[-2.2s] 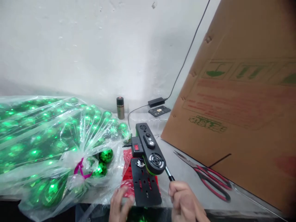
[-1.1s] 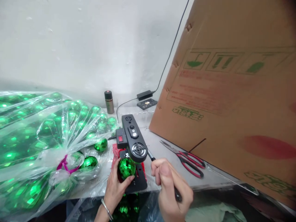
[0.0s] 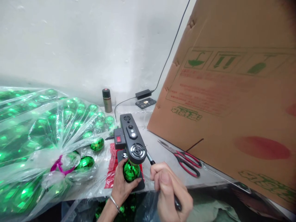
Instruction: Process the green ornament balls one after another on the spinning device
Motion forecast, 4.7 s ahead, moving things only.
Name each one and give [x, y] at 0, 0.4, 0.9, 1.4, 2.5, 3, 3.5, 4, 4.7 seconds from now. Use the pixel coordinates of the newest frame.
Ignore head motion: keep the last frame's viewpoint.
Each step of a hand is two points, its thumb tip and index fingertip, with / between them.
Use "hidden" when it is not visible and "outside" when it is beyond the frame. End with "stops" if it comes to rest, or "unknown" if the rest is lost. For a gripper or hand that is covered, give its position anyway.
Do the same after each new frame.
green faceted ornament ball: [132, 171] [132, 171] [132, 171] [131, 171] [131, 171] [131, 172] [130, 178] hidden hidden
green faceted ornament ball: [97, 144] [97, 144] [97, 144] [97, 144] [97, 144] [97, 144] [97, 144] [97, 144] [112, 157]
black-handled metal press lever: [162, 178] [159, 181] [160, 182] [159, 183] [158, 182] [153, 184] [161, 177] [157, 182] [162, 176]
left hand: [137, 177]/[127, 160] [136, 177]/[127, 161] [136, 177]/[127, 161] [136, 177]/[128, 161] [136, 175]/[128, 159] [135, 174]/[127, 159] [135, 181]/[125, 166] [115, 188]/[117, 181] [115, 158]/[107, 148]
right hand: [163, 171]/[154, 194] [163, 176]/[153, 199] [161, 179]/[151, 198] [164, 179]/[153, 199] [164, 181]/[152, 198] [160, 187]/[147, 199] [164, 167]/[155, 192] [159, 178]/[152, 198] [162, 165]/[153, 190]

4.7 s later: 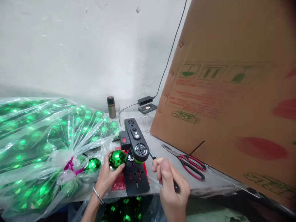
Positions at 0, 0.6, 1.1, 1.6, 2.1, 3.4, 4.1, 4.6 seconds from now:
green faceted ornament ball: [117, 160] [133, 173] [133, 171] [133, 172] [126, 169] [137, 174] stops
black-handled metal press lever: [164, 170] [163, 171] [163, 172] [163, 173] [163, 173] [162, 176] stops
left hand: [121, 161]/[113, 152] [135, 181]/[126, 165] [136, 177]/[128, 161] [137, 179]/[128, 162] [124, 170]/[118, 161] [140, 181]/[131, 164] stops
right hand: [164, 161]/[157, 184] [165, 162]/[157, 186] [165, 164]/[158, 185] [165, 166]/[159, 189] [165, 167]/[159, 190] [164, 173]/[156, 192] [164, 178]/[155, 194] [164, 178]/[156, 195]

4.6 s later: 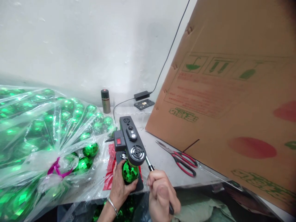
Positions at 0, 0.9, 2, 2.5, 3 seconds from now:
green faceted ornament ball: [90, 149] [90, 149] [90, 149] [91, 149] [103, 152]
right hand: [161, 182]/[150, 199] [161, 181]/[149, 197] [161, 175]/[153, 195] [156, 177]/[151, 195] [159, 178]/[150, 198]

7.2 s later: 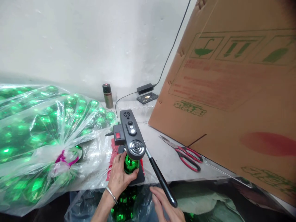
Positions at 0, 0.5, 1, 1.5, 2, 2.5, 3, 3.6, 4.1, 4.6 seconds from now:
left hand: [134, 169]/[128, 153] [137, 171]/[128, 153] [137, 172]/[129, 154] [137, 172]/[129, 154] [137, 171]/[129, 154] [138, 171]/[129, 154] [138, 170]/[129, 153] [137, 174]/[127, 156] [102, 162]/[105, 153] [102, 135]/[96, 132]

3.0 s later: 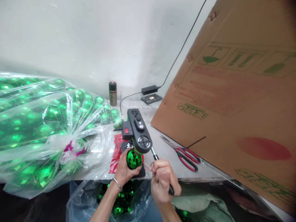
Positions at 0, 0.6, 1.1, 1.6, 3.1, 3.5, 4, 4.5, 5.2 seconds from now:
green faceted ornament ball: hidden hidden hidden [98, 131] [133, 160] [134, 161] [135, 160] stops
black-handled metal press lever: [161, 170] [165, 162] [162, 164] [160, 165] [164, 166] [163, 170] [164, 172] [162, 171] [163, 168]
left hand: [138, 166]/[131, 150] [137, 170]/[129, 152] [105, 156]/[108, 148] [107, 131]/[100, 127] [137, 166]/[130, 149] [138, 168]/[131, 150] stops
right hand: [160, 171]/[153, 182] [164, 157]/[157, 176] unknown

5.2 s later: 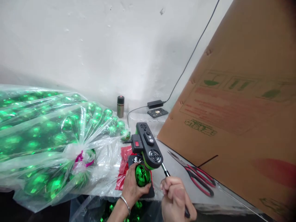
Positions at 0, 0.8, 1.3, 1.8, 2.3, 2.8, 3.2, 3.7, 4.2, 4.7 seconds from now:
green faceted ornament ball: [125, 135] [125, 135] [125, 135] [124, 150] [133, 172] [138, 177] [137, 171] [137, 170] [141, 175] [141, 176]
black-handled metal press lever: [174, 188] [179, 179] [177, 181] [176, 182] [180, 182] [179, 181] [180, 181] [179, 181] [179, 183] [175, 188]
left hand: [146, 185]/[139, 164] [144, 189]/[136, 166] [125, 142]/[126, 139] [128, 151]/[122, 142] [134, 173]/[125, 162] [139, 187]/[129, 168] [137, 175]/[129, 162] [135, 173]/[128, 162] [143, 182]/[133, 166] [143, 185]/[134, 167]
right hand: [179, 185]/[166, 202] [179, 170]/[172, 192] unknown

